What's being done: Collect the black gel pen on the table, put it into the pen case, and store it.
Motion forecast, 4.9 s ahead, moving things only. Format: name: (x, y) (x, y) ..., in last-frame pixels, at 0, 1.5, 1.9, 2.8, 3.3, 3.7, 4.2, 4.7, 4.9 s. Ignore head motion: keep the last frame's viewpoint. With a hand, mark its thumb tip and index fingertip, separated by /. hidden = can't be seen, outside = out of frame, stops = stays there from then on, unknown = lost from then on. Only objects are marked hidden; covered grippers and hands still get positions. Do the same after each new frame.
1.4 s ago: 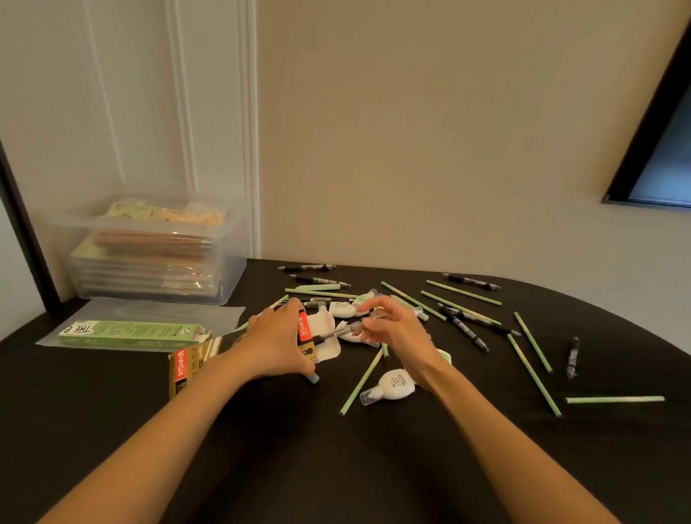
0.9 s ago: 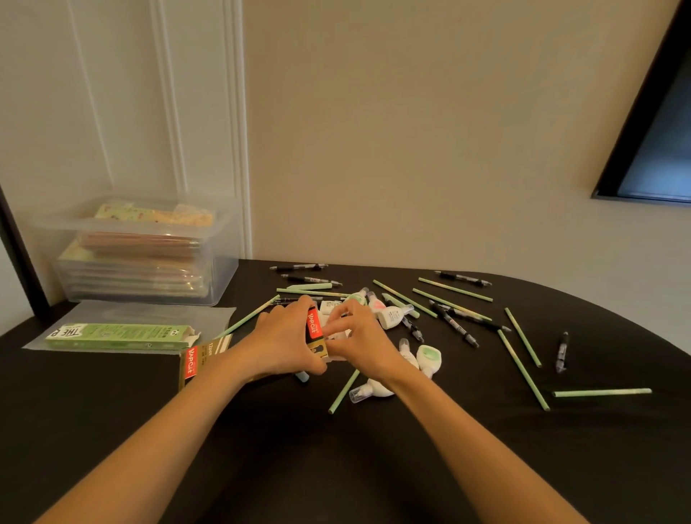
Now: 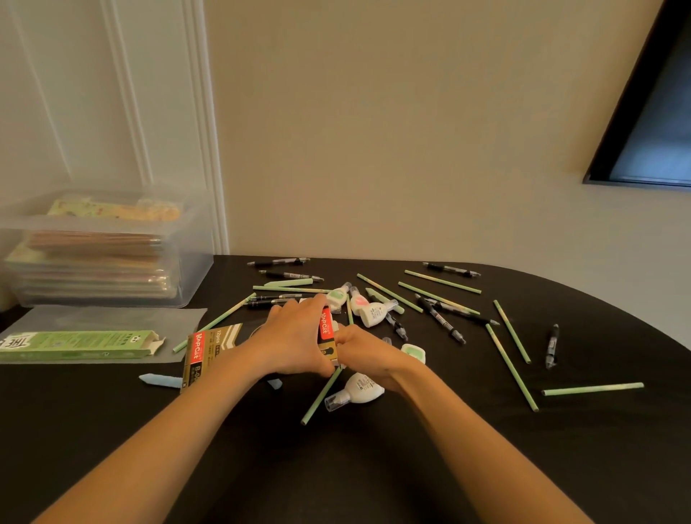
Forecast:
black and gold pen box: (259, 346) (242, 334) (216, 346) (206, 352) (223, 349) (250, 346) (305, 330) (340, 318) (341, 314)
black gel pen: (395, 325) (360, 299) (331, 306) (317, 308) hidden hidden hidden hidden hidden
left hand: (337, 366)/(334, 302) (318, 341)/(304, 281) (298, 351)/(287, 291) (294, 359)/(283, 301) (309, 366)/(306, 307) (331, 363)/(329, 306) (379, 351)/(378, 297) (405, 341)/(406, 295) (405, 339)/(407, 289)
right hand: (326, 364)/(311, 363) (399, 290)/(390, 289) (365, 290)/(358, 288) (355, 287)/(346, 287) (289, 355)/(272, 338) (316, 357)/(298, 335) (366, 343)/(345, 337) (388, 334)/(375, 329) (384, 331)/(372, 322)

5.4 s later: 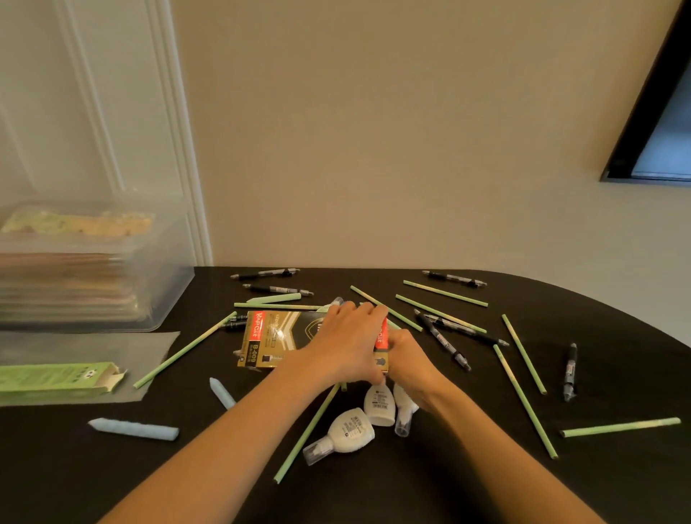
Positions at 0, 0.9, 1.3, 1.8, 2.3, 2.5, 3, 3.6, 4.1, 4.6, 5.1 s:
black and gold pen box: (311, 339) (327, 323) (314, 331) (258, 351) (260, 328) (258, 319) (237, 331) (237, 330) (215, 306) (243, 293) (288, 340)
black gel pen: hidden hidden hidden hidden hidden hidden hidden hidden (301, 352) (269, 420) (212, 489)
left hand: (387, 369)/(391, 303) (248, 284)/(292, 304) (252, 318)/(267, 311) (205, 346)/(201, 334) (196, 289)/(200, 300) (203, 267)/(208, 284) (176, 298)/(183, 304) (174, 300)/(181, 307) (150, 286)/(160, 296) (226, 286)/(227, 284) (288, 302)/(280, 296)
right hand: (361, 357)/(352, 350) (368, 322)/(352, 316) (363, 325)/(352, 316) (317, 357)/(317, 352) (312, 354)/(315, 349) (309, 355)/(313, 352) (292, 367)/(278, 358) (296, 368)/(288, 367) (352, 355)/(348, 355) (333, 382)/(339, 390) (267, 389)/(299, 287)

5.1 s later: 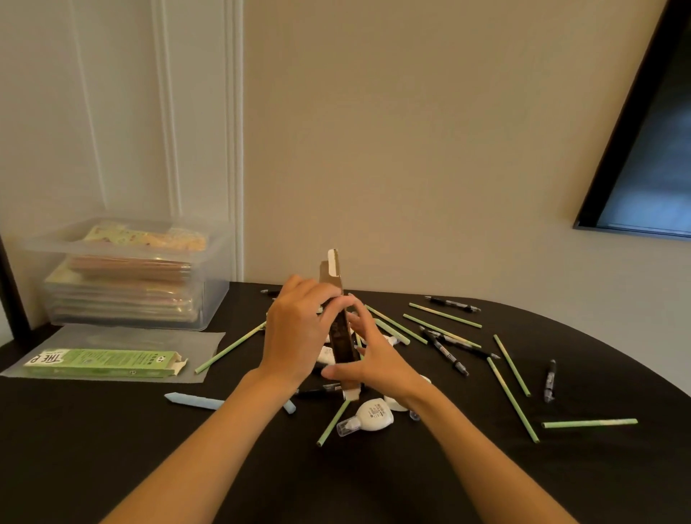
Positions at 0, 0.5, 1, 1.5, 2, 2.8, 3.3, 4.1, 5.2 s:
black and gold pen box: (340, 330) (322, 373) (299, 387) (293, 385) (292, 387) (292, 386) (280, 344) (286, 342) (295, 337)
left hand: (347, 299)/(339, 296) (320, 321)/(303, 294) (299, 339)/(297, 322) (293, 344)/(289, 319) (293, 349)/(271, 321) (290, 354)/(284, 307) (246, 323)/(224, 305) (312, 323)/(305, 297) (323, 350)/(319, 281)
right hand: (322, 366)/(344, 294) (312, 373)/(307, 341) (329, 322)/(312, 314) (312, 317)/(301, 308) (307, 322)/(297, 318) (312, 346)/(304, 316) (323, 361)/(313, 337) (341, 334)/(328, 332) (330, 333)/(324, 320)

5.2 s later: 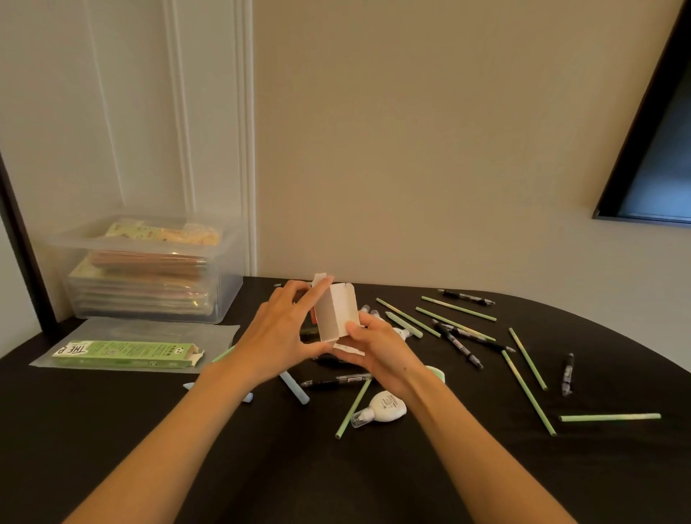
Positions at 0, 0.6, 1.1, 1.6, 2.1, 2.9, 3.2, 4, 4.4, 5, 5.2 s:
black and gold pen box: (308, 327) (290, 323) (284, 333) (286, 333) (285, 335) (276, 330) (268, 339) (296, 338) (324, 336) (353, 322) (359, 325)
black gel pen: (342, 359) (342, 359) (354, 359) (385, 321) (347, 338) hidden hidden hidden hidden hidden hidden
black gel pen: (338, 380) (338, 380) (338, 380) (338, 380) (338, 380) (338, 380) (361, 342) (392, 313) hidden hidden hidden
left hand: (336, 340)/(331, 272) (334, 332)/(312, 276) (331, 350)/(315, 287) (340, 346)/(323, 286) (347, 353)/(337, 286) (338, 338)/(322, 281) (327, 344)/(311, 290) (356, 358)/(352, 290) (385, 362)/(380, 290) (406, 339)/(394, 282) (411, 341)/(398, 286)
right hand: (343, 324)/(336, 312) (373, 346)/(368, 342) (367, 367)/(371, 362) (421, 319)/(414, 308) (344, 339)/(345, 333) (370, 364)/(374, 350) (381, 337)/(377, 333) (381, 313)/(373, 297) (367, 347)/(359, 332) (465, 332)/(467, 341) (461, 349)/(466, 359)

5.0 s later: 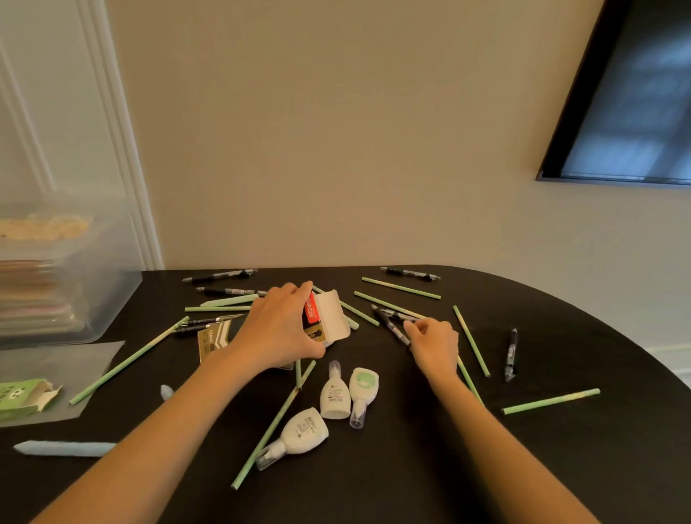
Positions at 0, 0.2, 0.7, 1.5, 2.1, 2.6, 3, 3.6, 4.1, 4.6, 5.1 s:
black and gold pen box: (262, 330) (274, 331) (243, 335) (217, 346) (248, 337) (337, 310) (331, 317) (233, 340) (173, 369) (176, 372) (217, 335)
black gel pen: (393, 327) (393, 328) (375, 304) (294, 334) hidden hidden hidden hidden hidden hidden hidden
black gel pen: (511, 354) (511, 354) (511, 354) (511, 354) (511, 354) (511, 354) (478, 296) (332, 319) (264, 328) hidden hidden
left hand: (329, 344)/(315, 273) (337, 344)/(322, 276) (308, 357)/(303, 280) (289, 371)/(286, 279) (316, 356)/(306, 275) (393, 328)/(382, 264) (389, 336)/(382, 268) (304, 369)/(307, 287) (253, 384)/(258, 289) (255, 384)/(263, 292) (288, 352)/(280, 274)
right hand: (404, 321)/(407, 329) (401, 338)/(408, 348) (413, 310)/(414, 306) (297, 330)/(299, 326) (381, 320)/(365, 308) (501, 346)/(526, 347) (489, 304)/(489, 311) (343, 310)/(335, 309) (246, 335)/(253, 317) (247, 333)/(247, 329) (337, 307)/(323, 290)

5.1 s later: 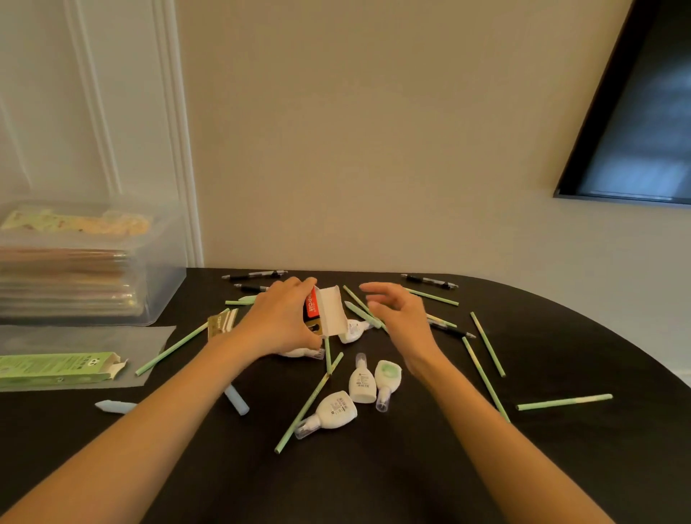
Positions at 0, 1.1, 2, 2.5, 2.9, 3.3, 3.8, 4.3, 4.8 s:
black and gold pen box: (266, 319) (279, 309) (215, 352) (221, 352) (227, 349) (235, 342) (245, 341) (287, 313) (346, 271)
black gel pen: (448, 328) (395, 285) (294, 298) hidden hidden hidden hidden hidden hidden
left hand: (326, 336)/(319, 270) (332, 327)/(328, 269) (274, 357)/(288, 295) (281, 363)/(293, 311) (285, 366)/(302, 299) (294, 363)/(315, 309) (302, 364)/(317, 297) (338, 330)/(337, 270) (385, 288)/(386, 250)
right hand: (368, 300)/(356, 285) (391, 275)/(386, 272) (290, 296)/(289, 300) (275, 314)/(272, 314) (294, 336)/(291, 325) (293, 332)/(296, 326) (303, 338)/(298, 338) (361, 300)/(348, 289) (436, 281)/(436, 270)

